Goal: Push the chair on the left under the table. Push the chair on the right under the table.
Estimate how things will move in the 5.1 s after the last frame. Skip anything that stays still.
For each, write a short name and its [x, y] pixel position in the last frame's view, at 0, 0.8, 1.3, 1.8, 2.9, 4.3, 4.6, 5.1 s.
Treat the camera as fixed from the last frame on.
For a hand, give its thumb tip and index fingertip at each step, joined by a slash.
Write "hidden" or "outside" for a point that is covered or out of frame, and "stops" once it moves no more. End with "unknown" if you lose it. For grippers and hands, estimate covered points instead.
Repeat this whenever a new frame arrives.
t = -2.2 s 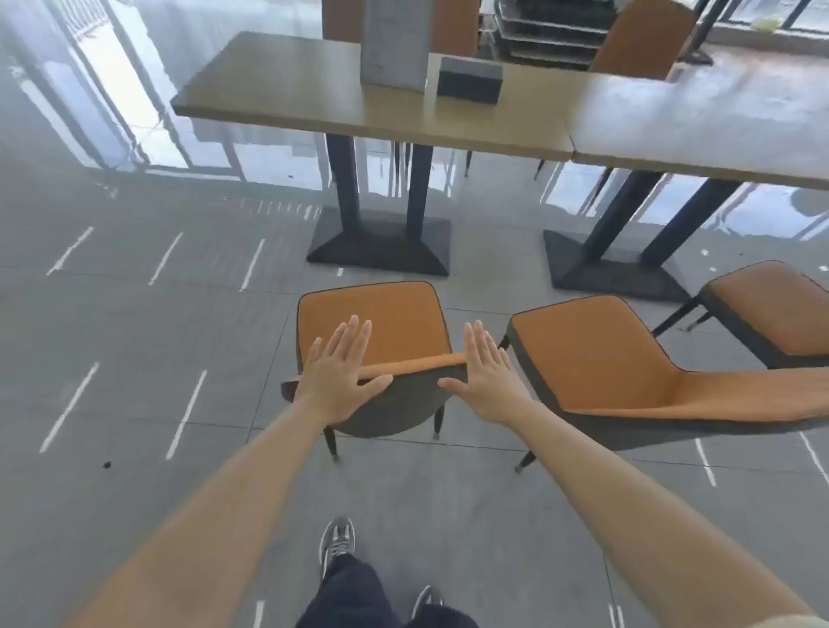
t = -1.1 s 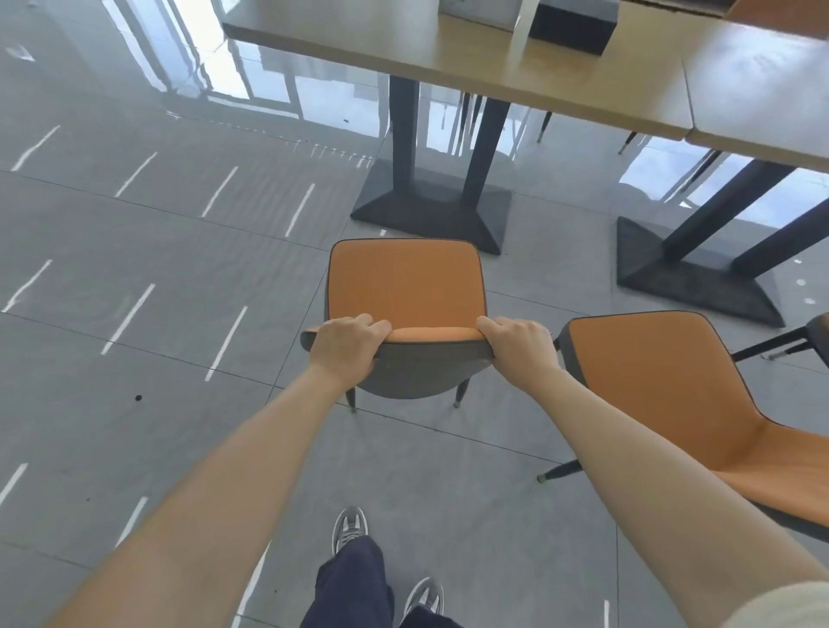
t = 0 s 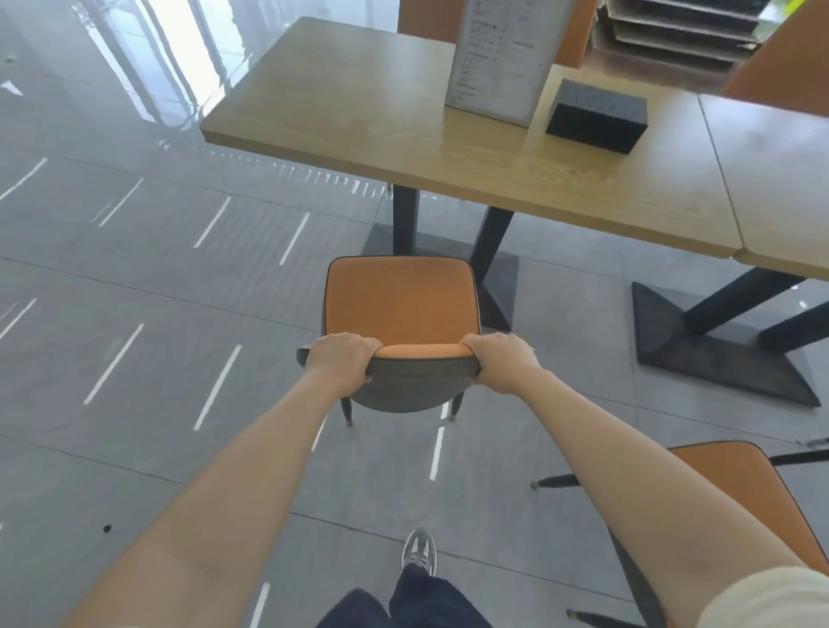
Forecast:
orange chair with gray back: [402, 330] [378, 284] [378, 289] [374, 288] [391, 305] stops
orange chair with gray back: [738, 505] [738, 505] [738, 505] [738, 505] [738, 505] [738, 505] [738, 505] outside
left hand: [372, 367]/[377, 352] [308, 283]/[329, 281] [317, 304]/[330, 276] [295, 284]/[311, 273] [590, 459]/[618, 375] outside outside outside
right hand: [475, 368]/[467, 354] [404, 317]/[402, 303] [390, 317]/[397, 297] [369, 310]/[381, 288] [626, 490]/[709, 434] outside outside outside

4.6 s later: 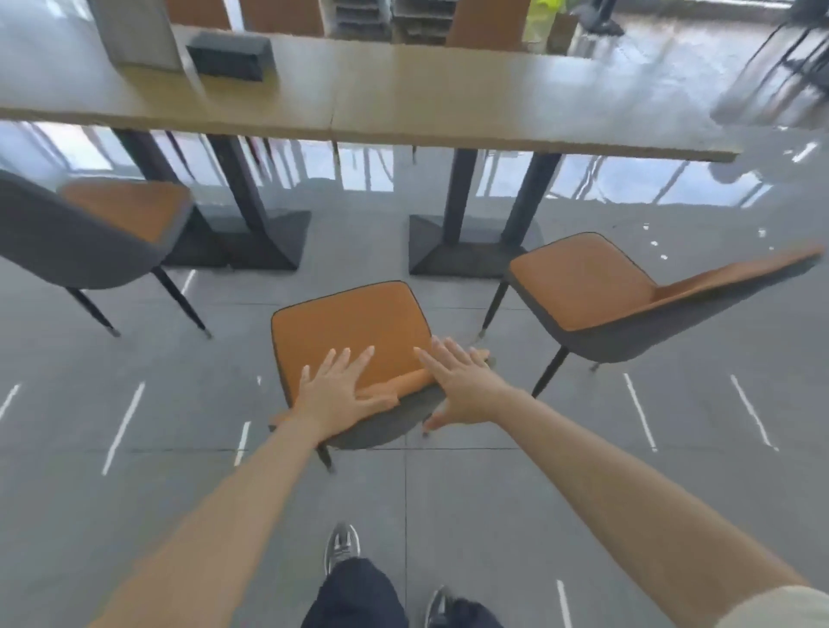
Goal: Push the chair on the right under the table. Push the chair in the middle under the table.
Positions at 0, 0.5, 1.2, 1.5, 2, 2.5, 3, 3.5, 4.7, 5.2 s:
orange chair with gray back: [363, 363] [362, 368] [338, 331] [329, 306] [323, 250] [314, 217] [312, 214] [310, 210] [363, 226] [363, 226]
left hand: [397, 399]/[374, 346] [356, 426]/[372, 383] [287, 357]/[320, 334] [268, 315]/[300, 299] [282, 237]/[294, 226] [266, 191]/[279, 184] [260, 184]/[272, 178] [281, 173]/[282, 163] [625, 216]/[641, 173] [755, 204]/[767, 169]
right hand: [420, 428]/[414, 344] [439, 400]/[420, 379] [373, 344]/[351, 339] [349, 308]/[327, 302] [341, 227]/[323, 226] [318, 186]/[304, 182] [308, 181]/[297, 176] [292, 170]/[309, 160] [648, 242]/[723, 220] [790, 212]/outside

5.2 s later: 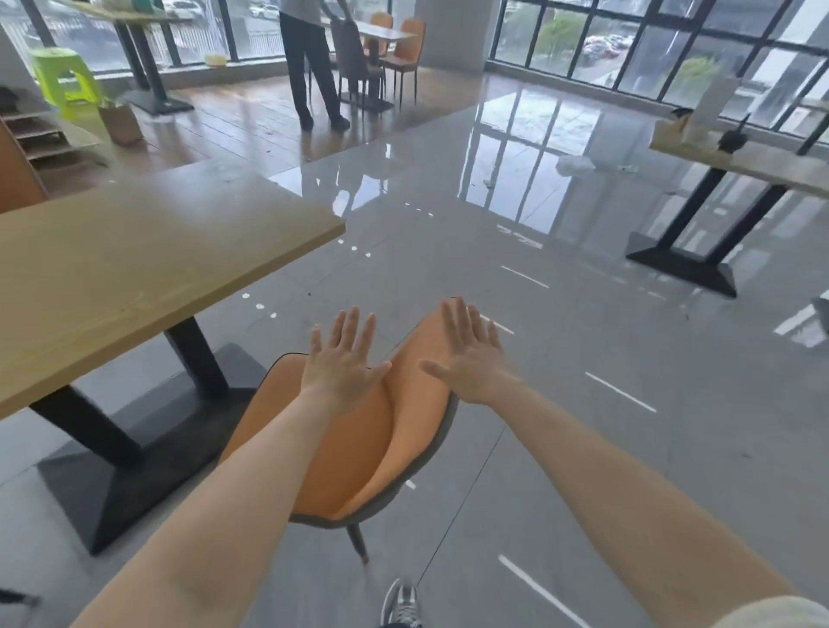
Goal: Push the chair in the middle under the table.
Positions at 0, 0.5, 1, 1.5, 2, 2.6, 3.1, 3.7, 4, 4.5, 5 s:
orange chair with gray back: [363, 434] [363, 434] [363, 434] [349, 429] [352, 426] [325, 403] [307, 382] [298, 372] [299, 371] [315, 351] [328, 327]
left hand: [386, 356]/[368, 307] [382, 300]/[350, 271] [458, 366]/[402, 355] [450, 416]/[420, 391] [425, 432]/[411, 403] [365, 409]/[353, 380] [327, 386]/[318, 358] [308, 373]/[301, 346] [311, 374]/[306, 349] [345, 351]/[326, 342] [348, 207]/[326, 192]
right hand: [420, 356]/[445, 298] [409, 294]/[407, 248] [471, 356]/[424, 319] [464, 353]/[448, 341] [459, 371]/[445, 354] [411, 353]/[401, 338] [376, 337]/[370, 322] [360, 329]/[349, 318] [361, 332]/[353, 321] [369, 325]/[343, 305] [378, 202]/[366, 176]

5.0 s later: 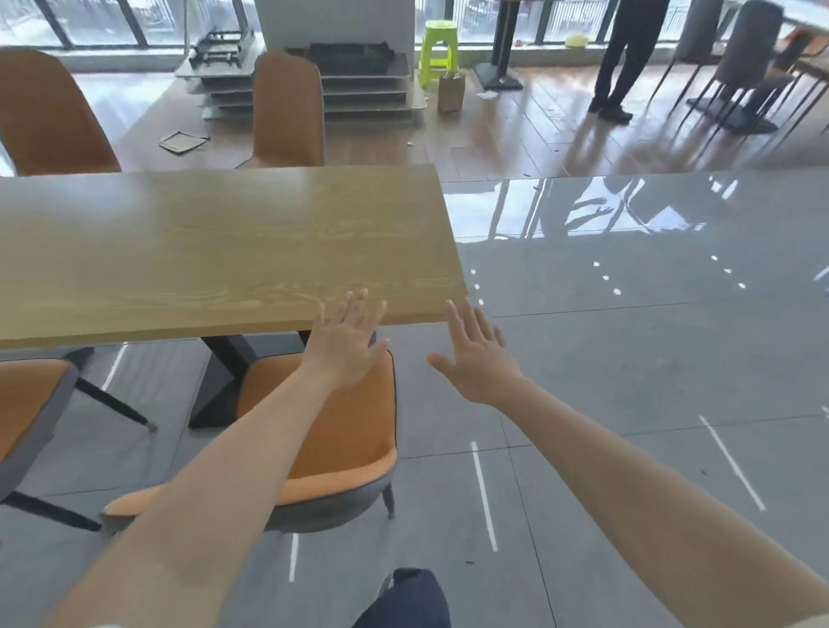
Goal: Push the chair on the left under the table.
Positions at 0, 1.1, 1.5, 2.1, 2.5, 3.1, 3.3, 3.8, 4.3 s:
left hand: [385, 332]/[381, 293] [477, 145]/[459, 129] [443, 111]/[426, 100] [382, 65]/[365, 54] [341, 41]/[324, 36] [269, 37]/[251, 35] [260, 44]/[244, 44] [283, 54]/[276, 59] [304, 69]/[292, 74]
right hand: [428, 349]/[450, 296] [514, 132]/[512, 102] [475, 94]/[470, 68] [402, 52]/[393, 32] [355, 28]/[342, 9] [273, 25]/[253, 9] [258, 35]/[236, 23] [273, 48]/[253, 46] [282, 64]/[271, 69]

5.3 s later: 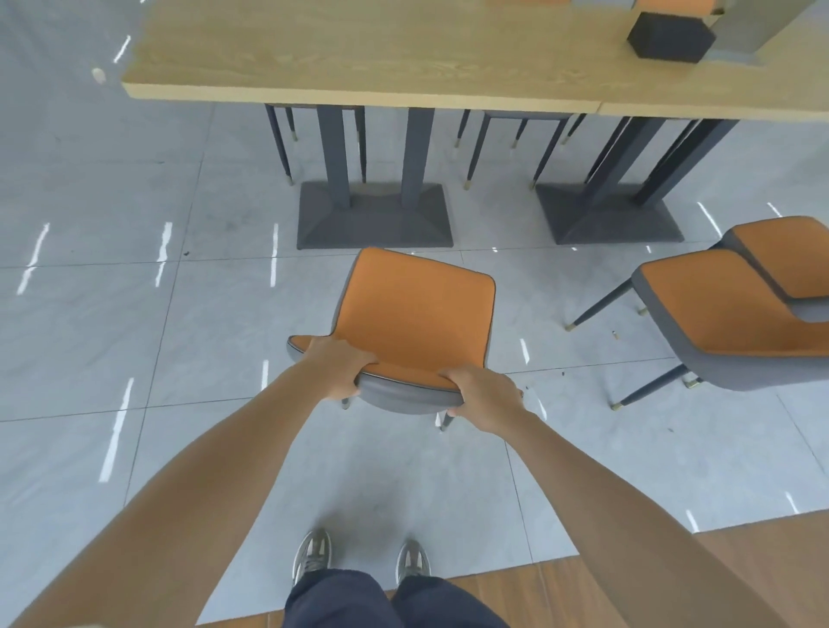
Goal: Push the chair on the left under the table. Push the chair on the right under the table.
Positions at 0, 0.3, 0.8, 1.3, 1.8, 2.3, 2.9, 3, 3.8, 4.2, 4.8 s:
orange chair with gray back: [412, 333] [389, 339] [381, 332] [368, 309] [338, 260] [329, 236] [314, 214] [314, 215] [305, 214] stops
left hand: [354, 373]/[377, 370] [373, 400]/[385, 379] [374, 375]/[384, 351] [345, 332]/[358, 309] [285, 246]/[302, 234] [283, 205]/[302, 192] [245, 175]/[260, 160] [246, 177]/[260, 161] [338, 168]/[334, 132] [522, 213]/[527, 175] outside
right hand: [451, 401]/[432, 372] [471, 402]/[441, 385] [464, 368]/[439, 356] [431, 326]/[408, 308] [368, 255]/[350, 237] [359, 207]/[345, 192] [317, 183]/[307, 161] [317, 184]/[308, 162] [373, 174]/[402, 139] [559, 242]/[592, 211] outside

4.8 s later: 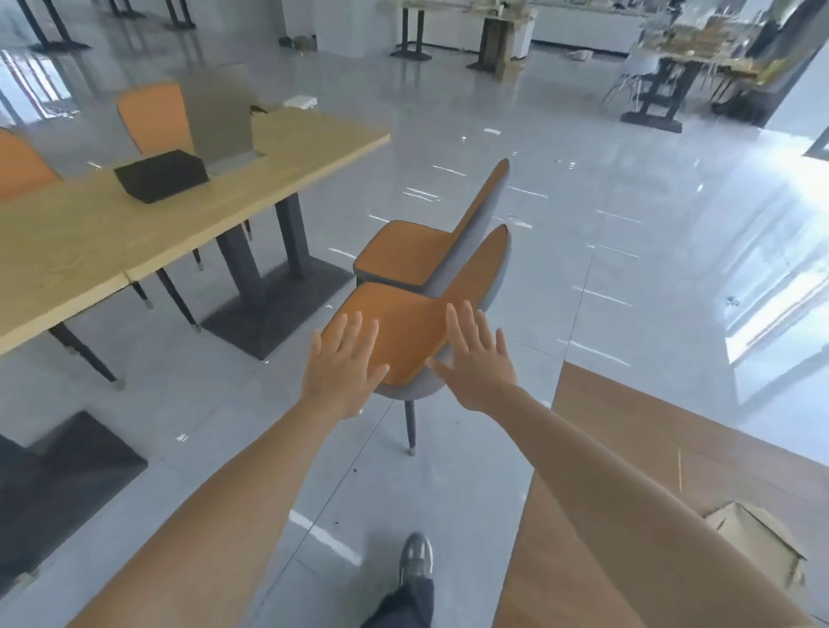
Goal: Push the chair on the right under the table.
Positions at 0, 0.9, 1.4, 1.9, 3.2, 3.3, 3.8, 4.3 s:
orange chair with gray back: [417, 330] [417, 330] [418, 323] [413, 325] [325, 294] [320, 291] [308, 285] [300, 285]
left hand: [385, 358]/[371, 313] [462, 229]/[439, 213] [502, 285]/[476, 273] [484, 285]/[471, 274] [346, 254]/[342, 242] [340, 251]/[336, 239] [321, 243]/[320, 232] [308, 244]/[308, 233]
right hand: [429, 355]/[449, 302] [483, 221]/[478, 195] [515, 254]/[485, 243] [502, 254]/[486, 260] [382, 228]/[359, 228] [375, 225]/[353, 226] [359, 221]/[337, 219] [350, 223]/[327, 220]

